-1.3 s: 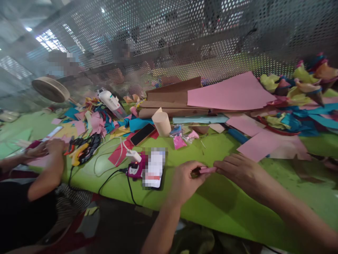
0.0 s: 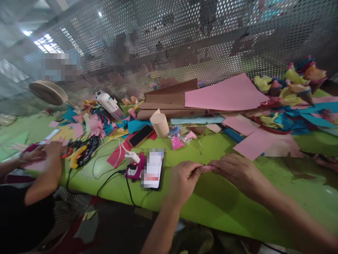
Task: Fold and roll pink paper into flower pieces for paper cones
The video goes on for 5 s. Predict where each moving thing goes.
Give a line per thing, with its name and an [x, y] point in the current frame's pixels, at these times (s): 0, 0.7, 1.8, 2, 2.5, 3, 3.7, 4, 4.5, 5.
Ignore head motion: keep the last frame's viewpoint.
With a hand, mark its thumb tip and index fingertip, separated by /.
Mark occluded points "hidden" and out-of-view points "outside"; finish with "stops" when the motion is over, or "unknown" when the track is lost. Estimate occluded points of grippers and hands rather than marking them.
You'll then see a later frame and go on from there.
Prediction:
small folded pink paper: [207, 169] [206, 167] [207, 166] [211, 169] [215, 166] [216, 165] [214, 165] [213, 167] [213, 166] [209, 164]
left hand: [207, 169]/[209, 169] [208, 172]/[211, 169] [206, 168]/[200, 169] [207, 168]/[205, 171] [220, 176]/[220, 159] [211, 167]/[211, 167] [210, 169]/[207, 169] [206, 171]/[208, 171] [205, 169]/[207, 169] [206, 167]/[205, 167]
right hand: [215, 170]/[208, 167] [215, 167]/[206, 163] [212, 165]/[211, 172] [217, 166]/[217, 176] [221, 162]/[220, 170] [220, 164]/[219, 172] [222, 164]/[214, 162] [220, 165]/[217, 167] [217, 166]/[215, 169] [224, 161]/[212, 152]

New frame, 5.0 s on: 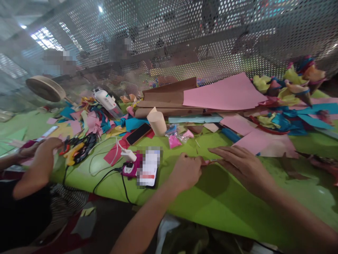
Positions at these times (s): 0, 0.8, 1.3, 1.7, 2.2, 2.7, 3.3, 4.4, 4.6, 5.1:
small folded pink paper: [205, 163] [208, 166] [210, 166] [205, 163] [198, 157] [209, 167] [216, 167] [207, 163] [208, 163] [211, 164]
left hand: [202, 166]/[201, 166] [204, 166]/[201, 168] [207, 166]/[202, 167] [206, 165]/[202, 163] [204, 160]/[202, 159] [208, 162]/[213, 163] [215, 168]/[217, 164] [206, 166]/[212, 158] [209, 164]/[215, 159] [206, 162]/[208, 162]
right hand: [219, 161]/[208, 152] [212, 165]/[210, 167] [212, 163]/[213, 172] [218, 157]/[213, 159] [235, 146]/[228, 143] [217, 159]/[215, 161] [215, 162]/[215, 162] [209, 167]/[209, 171] [209, 168]/[214, 172] [211, 165]/[211, 160]

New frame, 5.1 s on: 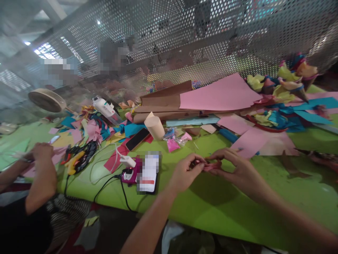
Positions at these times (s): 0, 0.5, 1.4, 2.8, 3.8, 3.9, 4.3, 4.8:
small folded pink paper: [210, 167] [206, 162] [206, 161] [204, 159] [214, 157] [214, 157] [213, 156] [216, 158]
left hand: [205, 165]/[207, 164] [203, 163]/[206, 163] [201, 162]/[204, 161] [202, 160]/[203, 159] [210, 168]/[210, 164] [209, 168]/[210, 163] [206, 165]/[207, 164] [209, 167]/[210, 164]
right hand: [209, 168]/[209, 162] [210, 167]/[207, 166] [214, 163]/[208, 157] [212, 164]/[208, 160] [217, 161]/[220, 163] [217, 160]/[220, 162] [217, 161]/[216, 162] [216, 161]/[216, 164]

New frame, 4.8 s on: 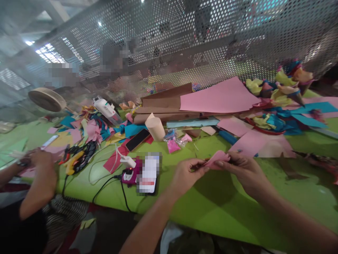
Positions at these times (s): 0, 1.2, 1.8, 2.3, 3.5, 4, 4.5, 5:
left hand: [210, 168]/[210, 165] [207, 166]/[208, 168] [206, 163]/[206, 165] [205, 162]/[203, 161] [208, 163]/[210, 167] [208, 166]/[210, 170] [208, 168]/[203, 177] [206, 165]/[204, 172]
right hand: [216, 162]/[216, 165] [215, 160]/[221, 166] [214, 163]/[215, 165] [214, 165]/[214, 165] [216, 162]/[219, 165] [213, 166]/[210, 164] [211, 168]/[207, 164] [215, 164]/[211, 162]

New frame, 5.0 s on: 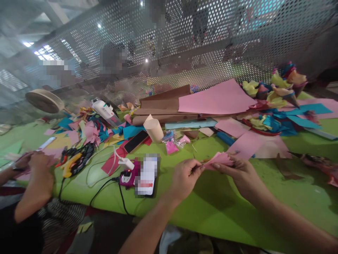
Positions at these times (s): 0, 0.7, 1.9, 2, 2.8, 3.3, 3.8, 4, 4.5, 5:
small folded pink paper: [218, 160] [217, 161] [209, 160] [210, 160] [214, 160] [211, 161] [209, 159] [210, 159] [212, 161] [211, 157]
left hand: [204, 167]/[203, 173] [204, 166]/[201, 175] [203, 164]/[197, 175] [203, 164]/[198, 175] [208, 170]/[207, 162] [204, 165]/[202, 163] stops
right hand: [213, 165]/[209, 163] [209, 169]/[206, 165] [208, 168]/[205, 170] [209, 167]/[207, 172] [214, 162]/[211, 161] [217, 159]/[216, 159] [211, 164]/[211, 164] [212, 165]/[211, 165] [210, 165]/[211, 165] [210, 164]/[207, 162]

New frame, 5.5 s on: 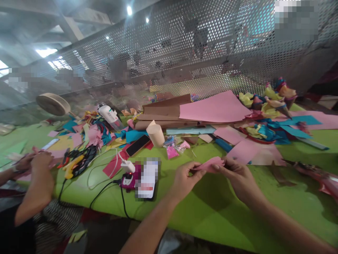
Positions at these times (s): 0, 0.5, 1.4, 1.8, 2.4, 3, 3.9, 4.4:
small folded pink paper: [212, 165] [211, 167] [210, 168] [206, 162] [205, 162] [206, 165] [210, 163] [210, 163]
left hand: [206, 170]/[206, 171] [205, 169]/[206, 174] [203, 168]/[205, 171] [198, 164]/[199, 168] [199, 164]/[200, 168] [200, 164]/[199, 170] [200, 166]/[199, 160] [196, 162]/[198, 162]
right hand: [213, 165]/[215, 169] [214, 165]/[214, 168] [213, 164]/[212, 166] [214, 162]/[211, 164] [212, 165]/[213, 170] [207, 173]/[208, 164] [211, 169]/[210, 166] [210, 170]/[211, 167]

